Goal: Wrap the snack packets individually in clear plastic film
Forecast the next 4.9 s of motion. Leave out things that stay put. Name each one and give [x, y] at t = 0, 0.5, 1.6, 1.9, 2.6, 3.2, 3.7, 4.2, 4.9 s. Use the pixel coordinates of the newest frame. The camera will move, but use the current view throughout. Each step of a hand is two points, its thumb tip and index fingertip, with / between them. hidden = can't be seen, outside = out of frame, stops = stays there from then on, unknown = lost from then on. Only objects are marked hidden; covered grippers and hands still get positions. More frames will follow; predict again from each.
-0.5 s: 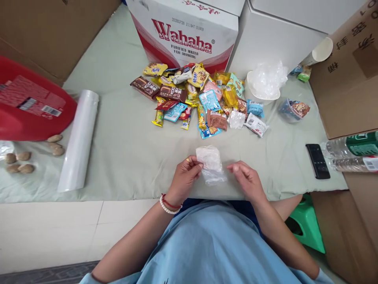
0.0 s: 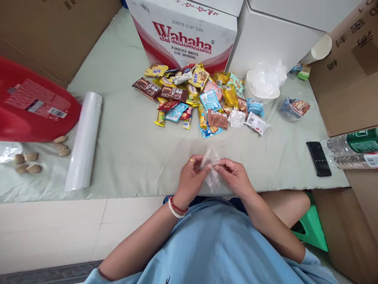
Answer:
clear plastic film sheet: [210, 168] [217, 165] [209, 167] [208, 160] [207, 160] [213, 162] [214, 161] [217, 167] [209, 162]
left hand: [211, 163]/[203, 160] [202, 163]/[199, 166] [170, 151]/[169, 152] [184, 170]/[187, 169] [182, 173]/[185, 172] [181, 178]/[175, 188] [184, 188]/[190, 157] [186, 180]/[187, 155] [188, 156]/[188, 144]
right hand: [216, 164]/[215, 167] [230, 163]/[234, 167] [240, 153]/[242, 156] [229, 172]/[227, 171] [198, 165]/[198, 166] [214, 141]/[217, 139] [216, 133]/[213, 130] [249, 196]/[249, 194] [194, 188]/[188, 173]

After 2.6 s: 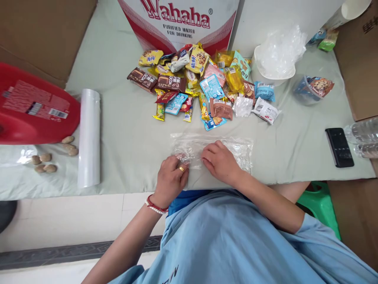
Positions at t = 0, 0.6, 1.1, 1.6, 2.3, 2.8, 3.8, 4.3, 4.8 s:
clear plastic film sheet: [211, 153] [217, 155] [218, 154] [222, 161] [214, 155] [213, 161] stops
dark brown chocolate wafer packet: [172, 83] [172, 83] [172, 83] [172, 83] [172, 83] [172, 83] [209, 159] stops
dark brown chocolate wafer packet: [142, 79] [142, 79] [142, 79] [142, 79] [142, 79] [142, 79] [142, 79] [142, 79] [154, 72]
left hand: [186, 167]/[190, 166] [185, 172]/[180, 182] [190, 181]/[194, 150] [191, 174]/[191, 148] [191, 150]/[191, 137] [191, 157]/[188, 138] [186, 154]/[187, 137] [185, 155]/[184, 138] [186, 155]/[184, 138]
right hand: [202, 159]/[202, 160] [217, 133]/[221, 131] [220, 124]/[216, 120] [256, 193]/[257, 189] [200, 181]/[192, 167] [209, 106]/[205, 107] [214, 165]/[211, 151] [188, 124]/[190, 120] [159, 77]/[155, 73]

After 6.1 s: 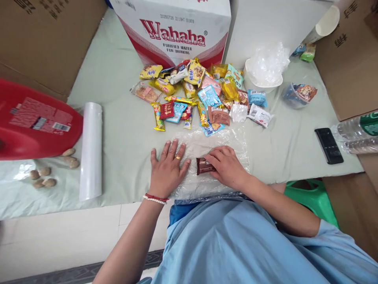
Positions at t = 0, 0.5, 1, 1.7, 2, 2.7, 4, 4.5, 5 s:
clear plastic film sheet: [211, 166] [206, 163] [206, 160] [206, 154] [208, 156] [209, 162] [215, 161] [201, 161] [224, 162]
dark brown chocolate wafer packet: [210, 165] [210, 165] [210, 165] [213, 161] [213, 162] [209, 162] [209, 161] [201, 161] [224, 162]
dark brown chocolate wafer packet: [207, 165] [209, 164] [209, 164] [213, 160] [213, 162] [209, 162] [209, 161] [201, 161] [224, 162]
left hand: [187, 160]/[184, 145] [176, 187]/[184, 175] [172, 172]/[173, 173] [202, 161]/[206, 155] [203, 162]/[207, 156] [178, 141]/[173, 131] [208, 174]/[215, 162] [198, 164]/[195, 159] [230, 183]/[243, 178]
right hand: [209, 171]/[202, 159] [243, 198]/[232, 191] [243, 161]/[237, 164] [214, 135]/[214, 123] [217, 140]/[215, 140] [213, 179]/[211, 180] [224, 157]/[225, 159] [207, 161]/[204, 160] [238, 163]/[230, 160]

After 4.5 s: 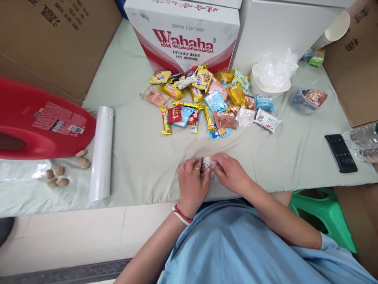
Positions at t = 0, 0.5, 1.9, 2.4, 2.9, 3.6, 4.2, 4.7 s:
clear plastic film sheet: [207, 165] [231, 167] [315, 88] [318, 88] stops
dark brown chocolate wafer packet: [207, 165] [231, 167] [314, 89] [318, 88] stops
dark brown chocolate wafer packet: [207, 165] [231, 167] [314, 89] [318, 88] stops
clear plastic film sheet: hidden hidden hidden [270, 65] [295, 57] [233, 169] [219, 162] [227, 162]
left hand: [204, 168]/[202, 163] [237, 190]/[251, 185] unknown
right hand: [214, 166]/[210, 164] [246, 169]/[237, 165] [320, 87]/[314, 87] [276, 66]/[273, 64] [293, 66]/[295, 68] [243, 163]/[235, 159] [232, 175]/[230, 164] [229, 169]/[230, 168]

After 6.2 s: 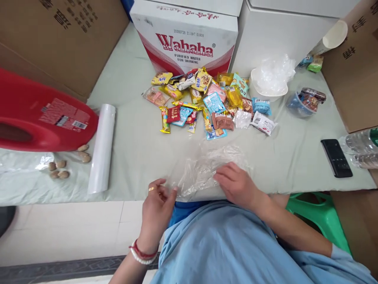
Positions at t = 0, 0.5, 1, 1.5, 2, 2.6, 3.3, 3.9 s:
clear plastic film sheet: [207, 170] [221, 164] [211, 163] [208, 163] [215, 167] [201, 169] stops
pink snack packet: [217, 91] [217, 91] [217, 91] [217, 91] [217, 91] [215, 91] [220, 80] [202, 172]
left hand: [175, 186]/[166, 182] [207, 166]/[207, 163] [181, 176]/[185, 158] [175, 169]/[177, 152] [187, 157]/[189, 153] [198, 175]/[191, 150] [198, 176]/[191, 151] [195, 180]/[187, 151]
right hand: [223, 177]/[212, 176] [209, 181]/[198, 174] [231, 187]/[220, 184] [184, 187]/[176, 179] [196, 215]/[188, 206] [209, 115]/[205, 106] [215, 91]/[217, 90] [208, 178]/[197, 165]

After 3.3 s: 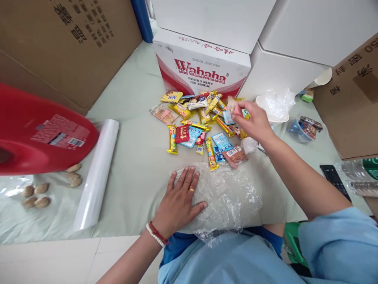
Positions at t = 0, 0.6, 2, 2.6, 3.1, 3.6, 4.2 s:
clear plastic film sheet: [220, 199] [220, 199] [220, 199] [220, 199] [220, 199] [220, 199] [226, 203]
pink snack packet: [234, 108] [210, 198] [216, 203] [217, 200] [218, 193] [218, 194] [224, 196]
clear packet of orange-pink snack: [165, 114] [165, 114] [215, 200] [217, 198] [217, 192] [218, 193] [224, 196]
left hand: [206, 203]/[199, 174] [203, 207]/[195, 174] [194, 221]/[190, 183] [190, 231]/[185, 189] [189, 231]/[185, 189] [181, 236]/[183, 200] [192, 241]/[202, 238]
right hand: [230, 118]/[231, 117] [217, 206]/[205, 190] [219, 220]/[208, 194] [224, 208]/[215, 193] [220, 200]/[211, 184] [234, 207]/[225, 191] [263, 214]/[256, 215]

